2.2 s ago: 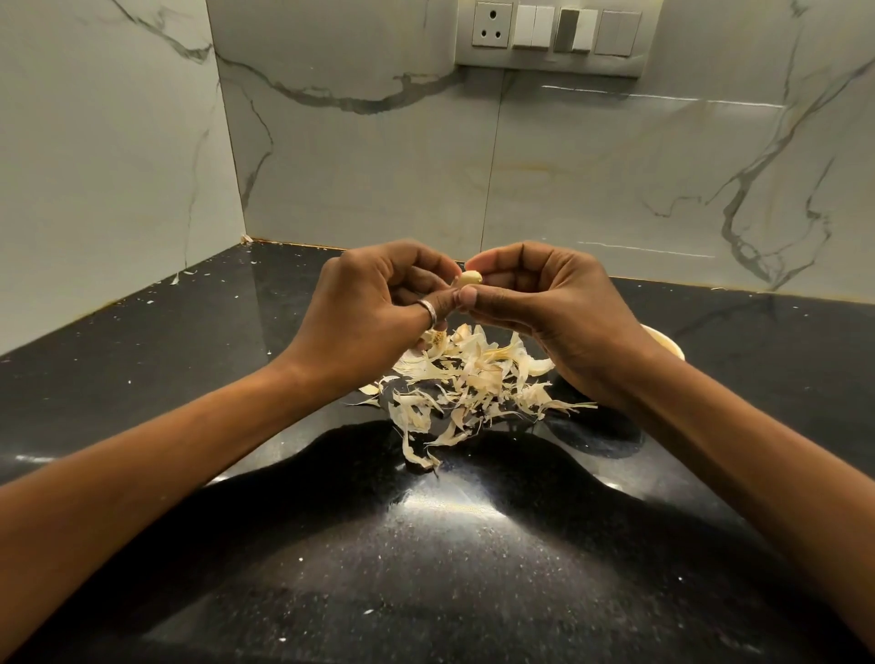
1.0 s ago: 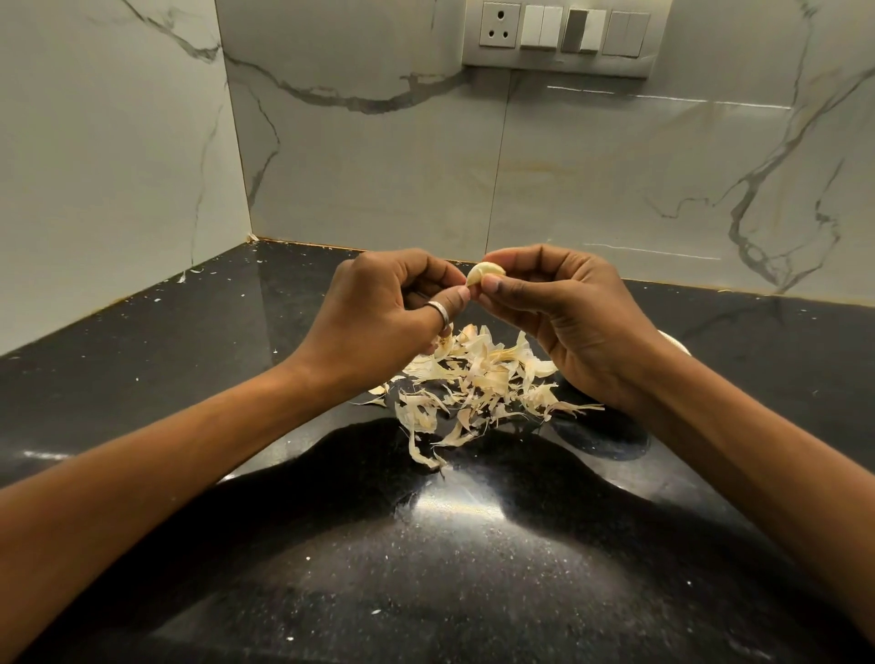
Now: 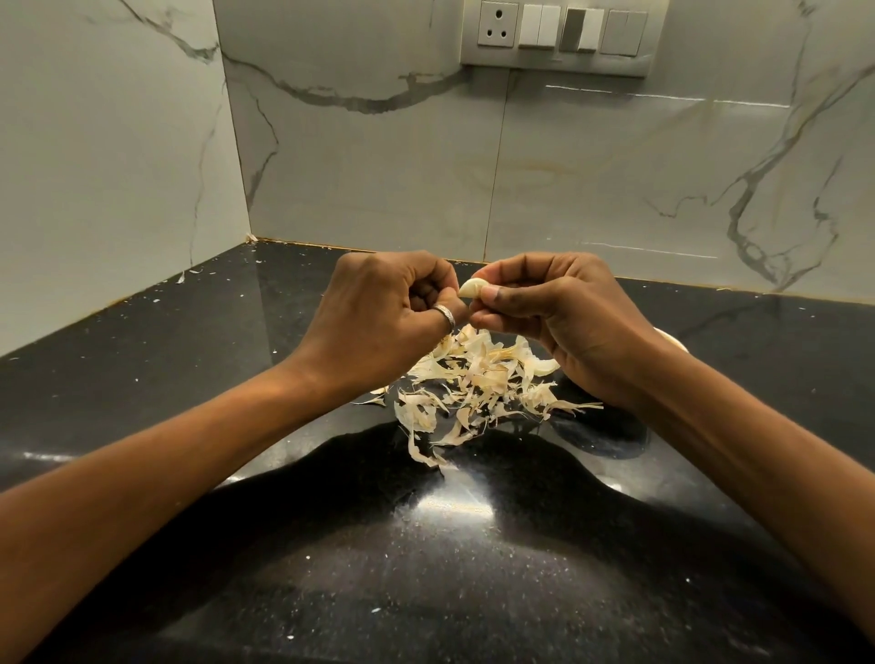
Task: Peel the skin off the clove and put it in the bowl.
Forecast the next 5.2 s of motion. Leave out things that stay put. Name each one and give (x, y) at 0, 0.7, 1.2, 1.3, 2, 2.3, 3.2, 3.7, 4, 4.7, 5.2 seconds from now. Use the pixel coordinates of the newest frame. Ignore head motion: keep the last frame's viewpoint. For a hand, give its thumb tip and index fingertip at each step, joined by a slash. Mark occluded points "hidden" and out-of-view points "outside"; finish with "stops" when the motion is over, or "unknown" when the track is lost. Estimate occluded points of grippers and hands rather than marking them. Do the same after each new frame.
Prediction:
pale, mostly peeled garlic clove: (473, 289) (472, 285) (469, 277) (467, 279) (469, 286) (464, 283) (465, 285) (463, 284) (464, 287) (449, 277) (454, 281)
left hand: (456, 291)/(455, 300) (468, 298)/(461, 273) (467, 299)/(457, 270) (467, 301)/(458, 271) (464, 310)/(467, 270) (461, 306)/(464, 274) (463, 308)/(468, 277) (460, 310)/(468, 277) (461, 308)/(465, 279) (441, 281)/(451, 268) (449, 290)/(456, 270)
right hand: (490, 303)/(476, 292) (484, 302)/(474, 279) (486, 298)/(472, 274) (491, 293)/(472, 274) (486, 291)/(478, 284) (488, 297)/(476, 281) (491, 296)/(475, 279) (483, 290)/(473, 281) (484, 299)/(479, 279) (491, 292)/(484, 282) (469, 309)/(470, 280)

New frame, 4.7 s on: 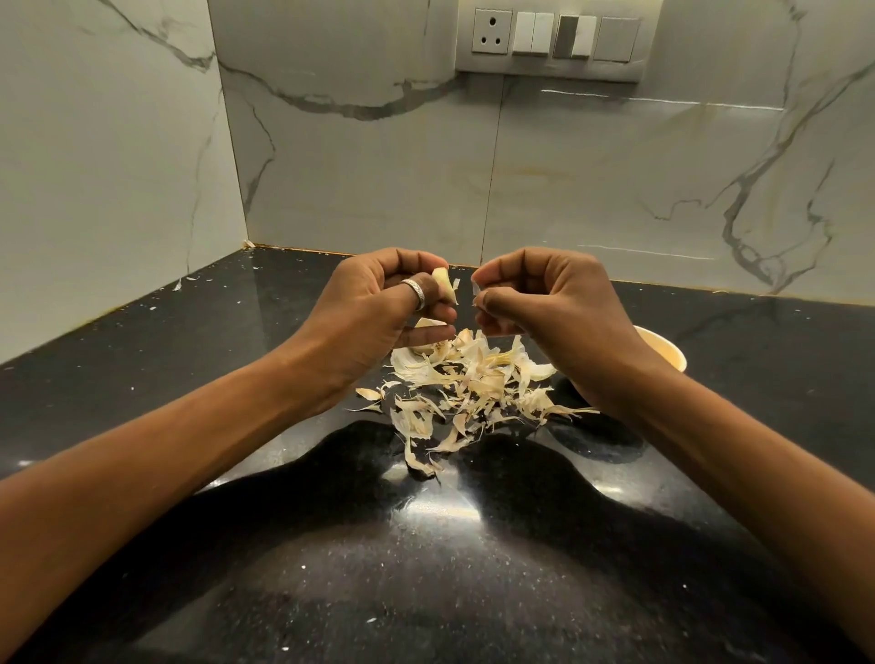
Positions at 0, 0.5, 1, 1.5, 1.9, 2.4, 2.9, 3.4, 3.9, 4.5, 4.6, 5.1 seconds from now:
left hand: (436, 287)/(446, 274) (445, 296)/(451, 277) (450, 285)/(461, 272) (449, 286)/(464, 273) (449, 289)/(462, 272) (451, 289)/(458, 274) (441, 280)/(447, 268) (429, 266)/(438, 263) (427, 276)/(445, 257) (436, 293)/(453, 267) (436, 295)/(453, 267) (443, 294)/(455, 266)
right hand: (486, 298)/(479, 288) (464, 315)/(465, 286) (469, 310)/(472, 294) (467, 317)/(473, 305) (466, 316)/(471, 303) (463, 315)/(469, 311) (462, 314)/(470, 312) (465, 320)/(470, 315) (473, 314)/(478, 307) (467, 302)/(474, 295) (468, 304)/(477, 297) (470, 310)/(474, 310)

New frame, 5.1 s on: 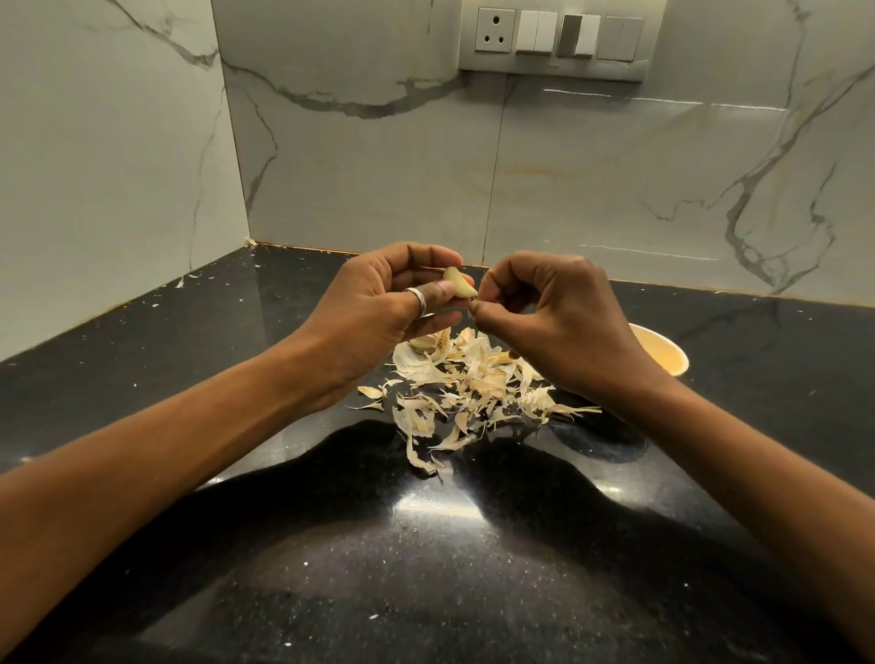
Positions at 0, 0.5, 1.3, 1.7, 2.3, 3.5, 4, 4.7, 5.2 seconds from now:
left hand: (445, 293)/(458, 265) (441, 294)/(455, 265) (452, 306)/(465, 277) (456, 297)/(459, 276) (438, 270)/(440, 265) (446, 255)/(457, 300) (451, 257)/(456, 293) (458, 295)/(464, 268) (460, 304)/(466, 274)
right hand: (472, 309)/(476, 309) (472, 299)/(478, 291) (469, 308)/(474, 312) (468, 309)/(475, 308) (461, 317)/(471, 321) (459, 311)/(449, 280) (463, 296)/(459, 278) (464, 294)/(469, 282) (472, 284)/(466, 277)

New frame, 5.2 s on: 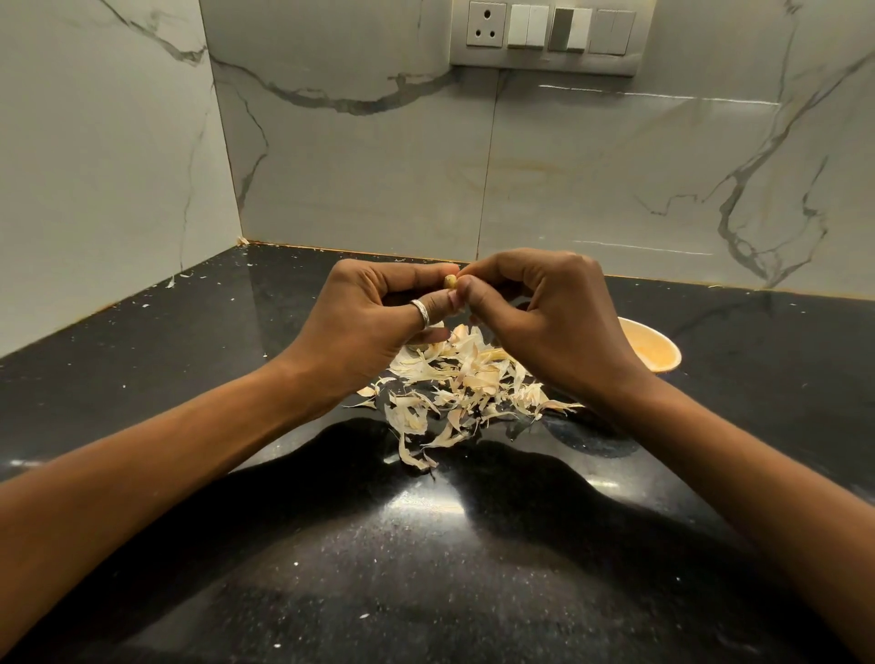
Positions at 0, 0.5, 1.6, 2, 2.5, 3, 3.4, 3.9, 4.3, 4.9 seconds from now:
left hand: (452, 301)/(458, 270) (447, 311)/(457, 274) (451, 317)/(464, 279) (453, 317)/(462, 283) (453, 321)/(463, 281) (449, 314)/(457, 278) (446, 309)/(456, 273) (463, 317)/(465, 287) (459, 320)/(465, 289) (452, 305)/(459, 273)
right hand: (465, 280)/(458, 273) (464, 289)/(455, 286) (469, 296)/(456, 294) (467, 292)/(466, 304) (468, 292)/(469, 306) (490, 280)/(483, 294) (489, 284)/(490, 292) (468, 286)/(463, 286) (473, 287)/(469, 292) (480, 288)/(469, 289)

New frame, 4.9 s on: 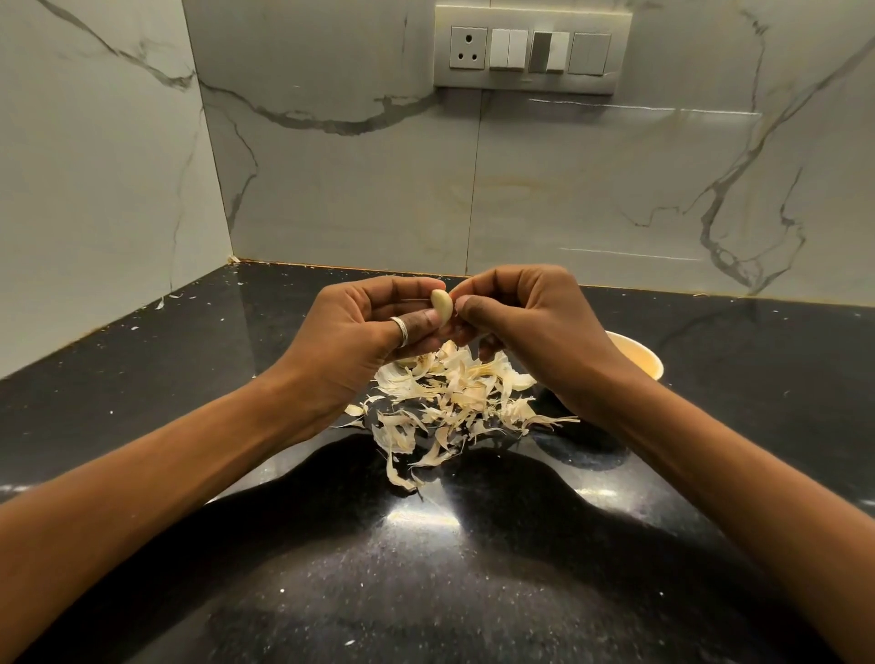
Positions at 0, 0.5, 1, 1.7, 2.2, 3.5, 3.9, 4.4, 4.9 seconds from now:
pale, mostly peeled garlic clove: (442, 305) (447, 312) (445, 309) (433, 295) (436, 294) (435, 302) (457, 304) (493, 290) (605, 343)
left hand: (436, 325)/(443, 292) (442, 331)/(450, 302) (442, 331)/(449, 300) (433, 313)/(437, 283) (429, 312)/(438, 279) (431, 308)/(428, 293) (450, 305)/(441, 303) (479, 276)/(473, 289) (500, 352)/(491, 346)
right hand: (464, 307)/(453, 309) (463, 308)/(454, 317) (460, 311)/(452, 318) (453, 312)/(448, 286) (450, 316)/(449, 289) (488, 284)/(479, 291) (480, 292)/(468, 276) (501, 299)/(490, 279) (613, 335)/(581, 347)

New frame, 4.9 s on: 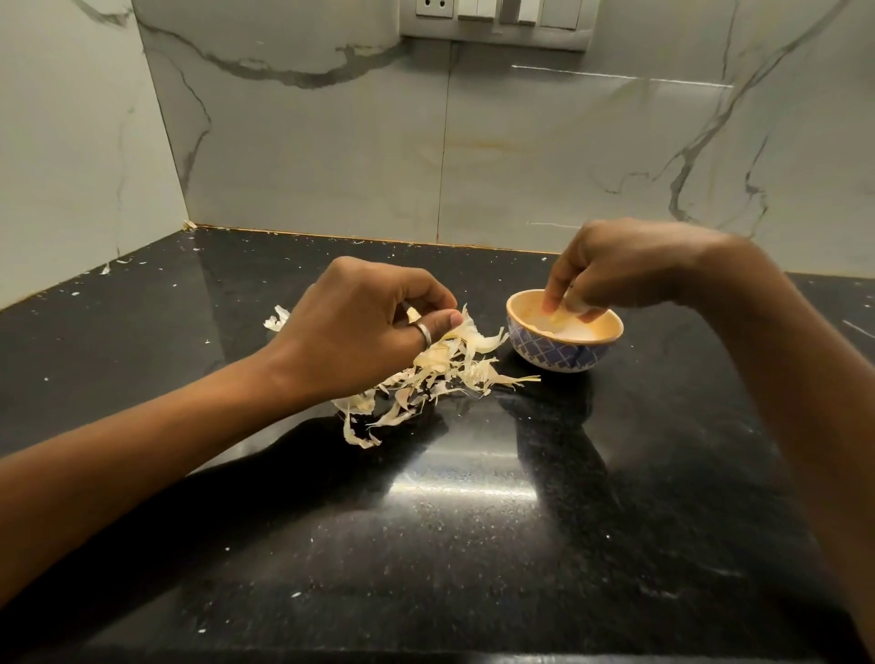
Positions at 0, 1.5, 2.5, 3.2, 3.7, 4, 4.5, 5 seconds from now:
unpeeled garlic clove with papery tail: hidden (426, 343) (419, 289) (412, 281) (413, 283) (413, 285) (417, 290) (411, 262)
left hand: (461, 311)/(452, 306) (388, 298)/(395, 291) (426, 320)/(430, 304) (414, 292)/(434, 303) (413, 293)/(433, 313) (415, 294)/(433, 310) (410, 299)/(433, 316) (408, 275)/(427, 270)
right hand: (577, 296)/(544, 308) (417, 343)/(418, 329) (418, 293)/(414, 280) (424, 273)/(413, 273) (425, 274)/(419, 279) (423, 274)/(417, 279) (428, 278)/(417, 288) (439, 265)/(421, 260)

